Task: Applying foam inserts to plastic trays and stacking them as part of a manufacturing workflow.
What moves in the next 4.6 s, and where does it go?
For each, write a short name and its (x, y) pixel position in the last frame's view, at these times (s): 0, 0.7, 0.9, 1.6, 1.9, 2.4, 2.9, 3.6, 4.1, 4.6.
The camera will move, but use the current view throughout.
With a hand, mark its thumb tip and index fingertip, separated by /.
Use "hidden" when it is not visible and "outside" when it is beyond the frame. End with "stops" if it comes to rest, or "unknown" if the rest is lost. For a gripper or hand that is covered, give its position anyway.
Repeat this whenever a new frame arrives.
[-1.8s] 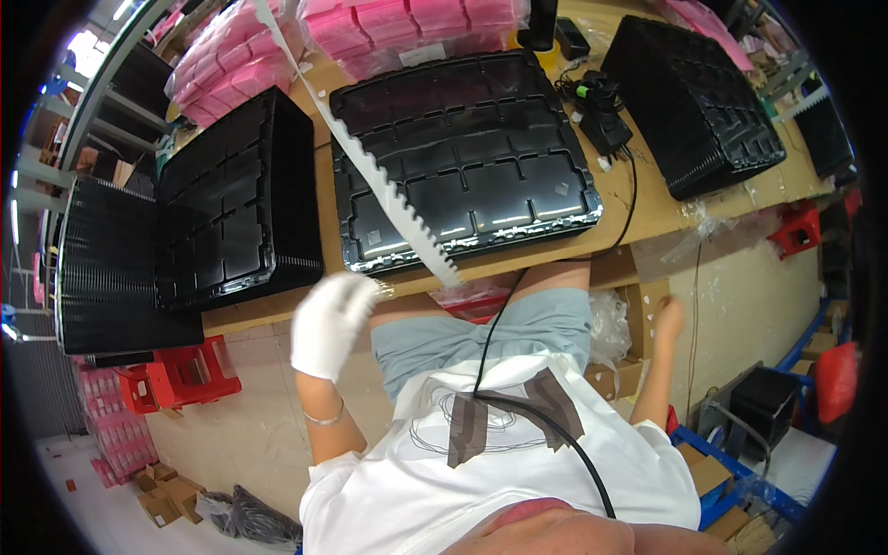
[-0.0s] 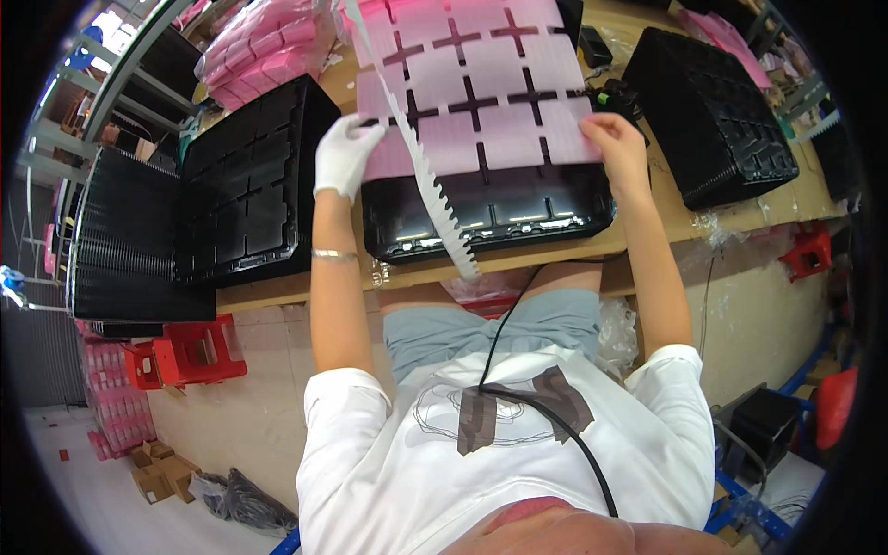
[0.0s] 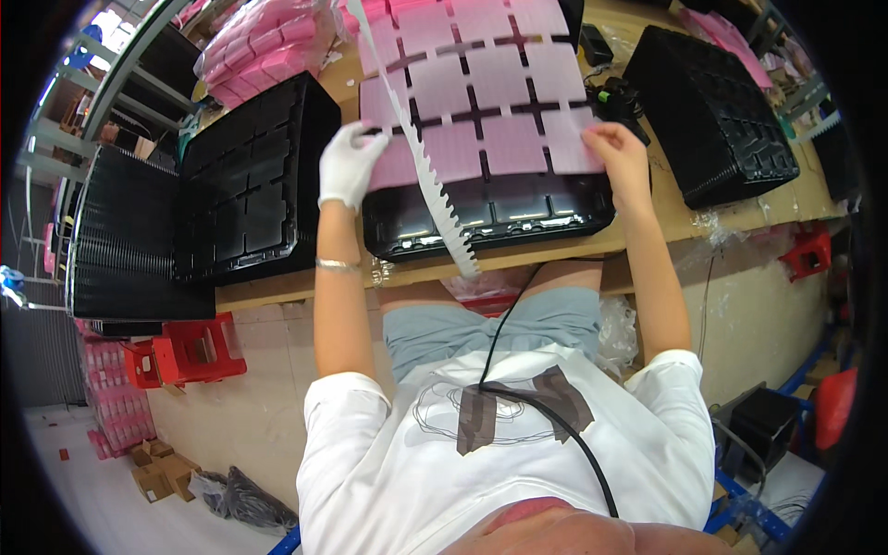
black plastic tray: (484, 191) (484, 191) (484, 191) (484, 191) (484, 191) (484, 191) (477, 141) (118, 219) (217, 190) (224, 191)
pink foam sheet: (476, 94) (477, 137) (478, 135) (478, 135) (478, 135) (478, 135) (477, 137) (124, 214) hidden hidden
left hand: (384, 136)/(371, 126) (400, 193)/(357, 163) (391, 130)/(353, 108) (412, 96)/(382, 91) (420, 228)/(413, 196) (406, 238)/(399, 226) (365, 219)/(355, 210) (131, 395)/(97, 400) (288, 201)/(279, 188) (409, 226)/(387, 194)
right hand: (586, 135)/(587, 132) (596, 173)/(605, 159) (584, 105)/(588, 90) (546, 82)/(556, 67) (583, 205)/(575, 187) (587, 211)/(585, 196) (607, 191)/(612, 166) (695, 255)/(695, 226) (654, 249)/(651, 217) (577, 206)/(571, 182)

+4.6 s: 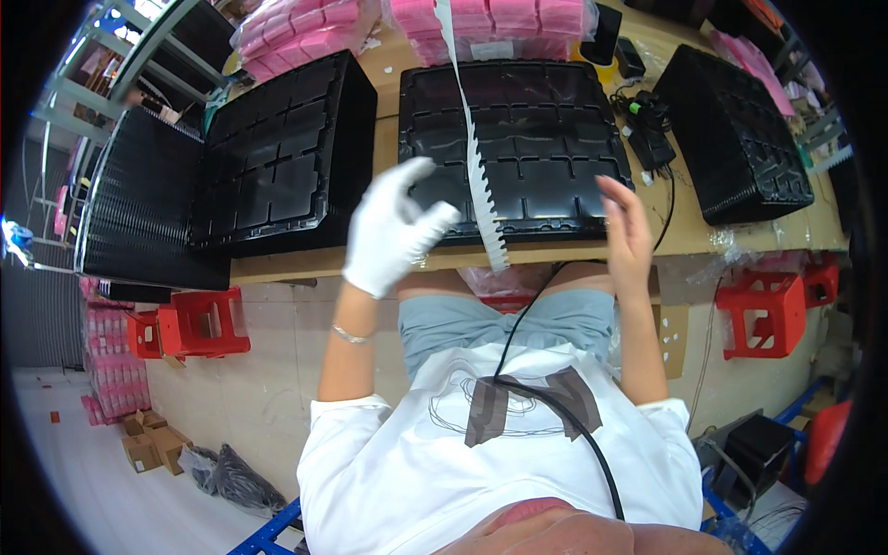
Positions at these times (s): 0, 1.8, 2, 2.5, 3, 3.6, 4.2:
white strip of adhesive tabs: (472, 150) (371, 153) (367, 151) (416, 154) (415, 155) (371, 160) (347, 164)
left hand: (449, 209)/(429, 177) (383, 193)/(390, 185) (379, 188)/(387, 179) (407, 210)/(409, 206) (406, 212)/(412, 203) (399, 195)/(401, 192) (384, 189)/(384, 186)
right hand: (608, 207)/(603, 184) (427, 222)/(422, 218) (429, 228)/(426, 222) (460, 219)/(451, 211) (452, 214)/(448, 209) (434, 197)/(445, 200) (423, 145)/(422, 138)

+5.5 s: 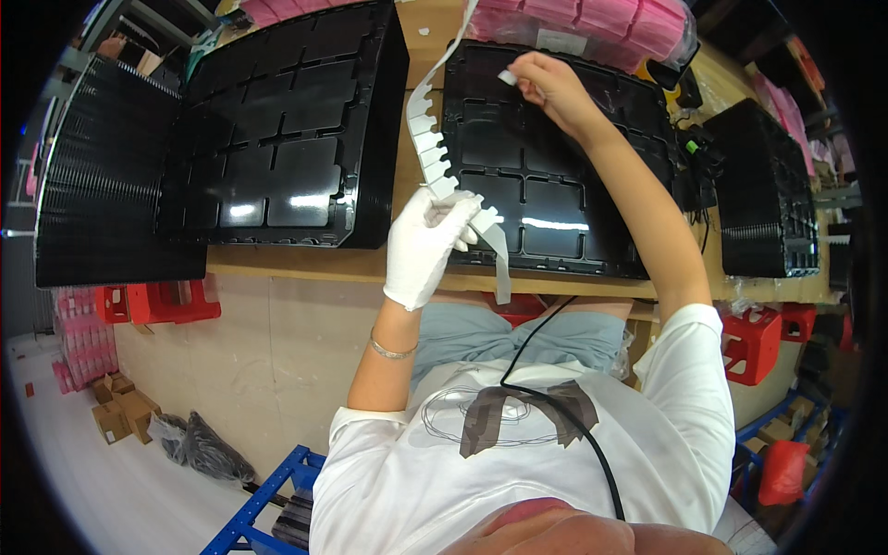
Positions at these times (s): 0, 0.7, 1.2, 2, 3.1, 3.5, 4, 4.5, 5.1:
white strip of adhesive tabs: (427, 146) (435, 150) (458, 139) (501, 135) (535, 148) (539, 149) (517, 144) (530, 177) (530, 177)
left hand: (474, 205)/(471, 198) (497, 190)/(496, 184) (510, 201)/(510, 196) (553, 223)/(539, 207) (580, 226)/(577, 221) (582, 228)/(579, 220) (556, 312)/(548, 301) (512, 265)/(482, 259) (587, 9)/(571, 5)
right hand: (512, 72)/(507, 74) (631, 125)/(628, 122) (637, 95)/(642, 94) (658, 179)/(648, 177) (658, 236)/(663, 232) (656, 248)/(662, 245) (619, 355)/(632, 347) (757, 176)/(761, 167) outside

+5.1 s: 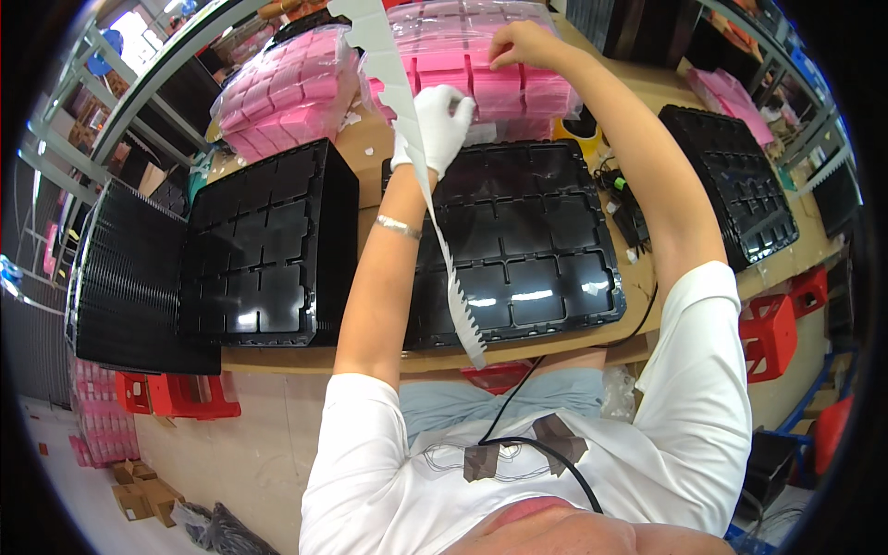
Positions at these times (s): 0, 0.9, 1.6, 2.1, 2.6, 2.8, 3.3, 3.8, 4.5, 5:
black plastic tray: (499, 236) (499, 236) (499, 236) (499, 236) (499, 236) (499, 236) (499, 236) (499, 238) (198, 299) (233, 285)
pink foam sheet: (465, 35) (493, 106) (499, 226) (503, 231) (503, 231) (503, 231) (503, 231) (498, 229) (203, 291) hidden
left hand: (469, 104)/(458, 104) (354, 135)/(399, 120) (428, 294)/(407, 271) (435, 202)/(403, 171) (443, 186)/(418, 164) (440, 208)/(407, 181) (436, 340)/(429, 323) (387, 313)/(384, 303) (159, 445)/(127, 424) (279, 322)/(276, 301)
right hand: (495, 65)/(493, 58) (590, 133)/(591, 132) (591, 278)/(604, 263) (585, 180)/(584, 168) (547, 176)/(556, 153) (583, 189)/(597, 165) (607, 315)/(605, 301) (615, 291)/(623, 260) (689, 320)/(687, 293) (675, 326)/(672, 297)

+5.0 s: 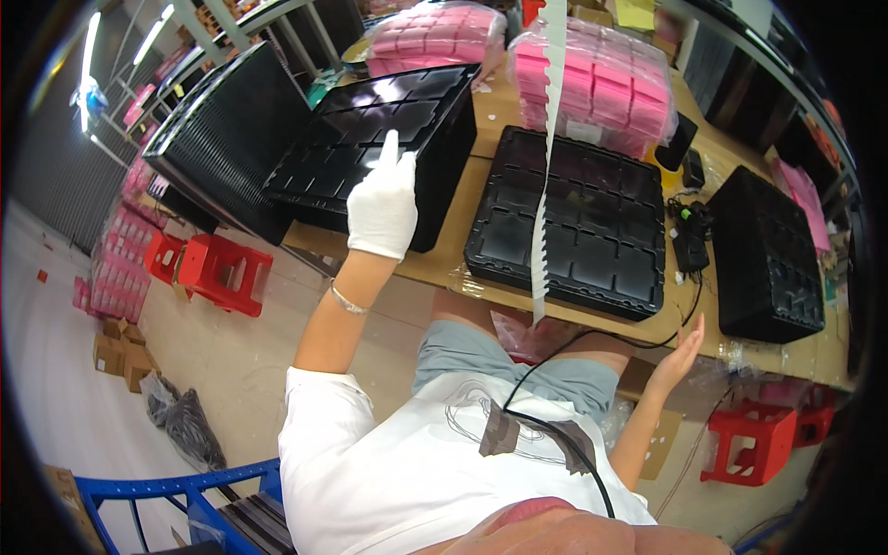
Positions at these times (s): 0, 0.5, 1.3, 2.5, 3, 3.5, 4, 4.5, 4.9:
black plastic tray: (372, 139) (388, 149) (376, 141) stops
white strip of adhesive tabs: (547, 173) (547, 173) (547, 173) (466, 203) (475, 206) (459, 185) (466, 167) (486, 162) (476, 165)
left hand: (399, 177)/(406, 161) (445, 182)/(425, 187) (527, 254)/(520, 234) (469, 236)/(470, 236) (476, 236)/(477, 236) (475, 219)/(477, 220) (486, 209)/(487, 213) stops
right hand: (699, 337)/(703, 316) (680, 302)/(675, 279) (593, 263)/(588, 250) (502, 243)/(507, 239) (506, 249)/(508, 244) (498, 241)/(502, 241) (530, 144)/(534, 139) (531, 142)/(536, 139) (528, 148)/(535, 148)

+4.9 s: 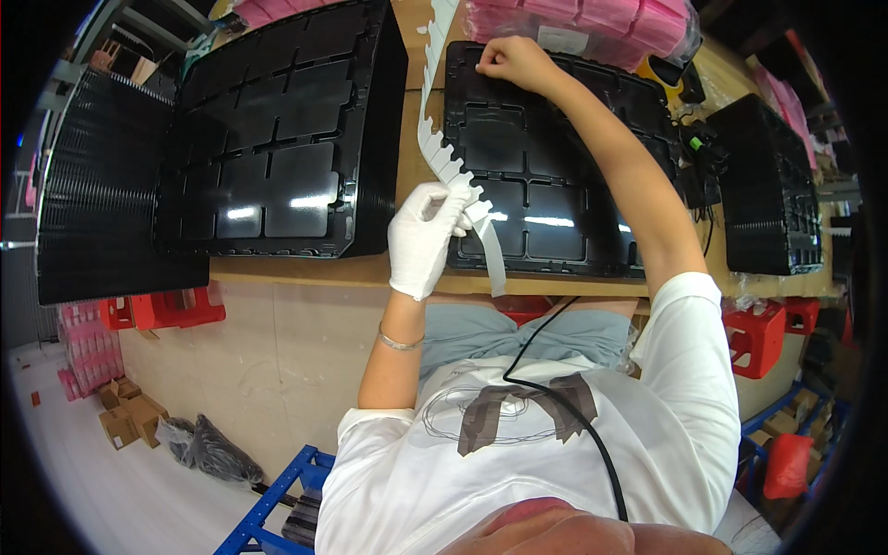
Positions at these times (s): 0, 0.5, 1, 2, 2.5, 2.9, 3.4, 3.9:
white strip of adhesive tabs: (430, 139) (443, 136) (477, 113) (498, 130) (556, 131) (577, 153) (566, 149) (539, 139)
left hand: (463, 193)/(463, 198) (493, 193)/(484, 184) (528, 188)/(526, 190) (538, 208)/(530, 212) (606, 235)/(598, 225) (610, 241)/(605, 233) (603, 234)/(595, 231) (583, 256)/(577, 249)
right hand: (483, 69)/(492, 67) (517, 203)/(510, 197) (651, 127)/(655, 125) (640, 112)/(646, 113) (612, 254)/(614, 248) (665, 255)/(669, 250) (661, 241)/(666, 240) (680, 286)/(685, 285)

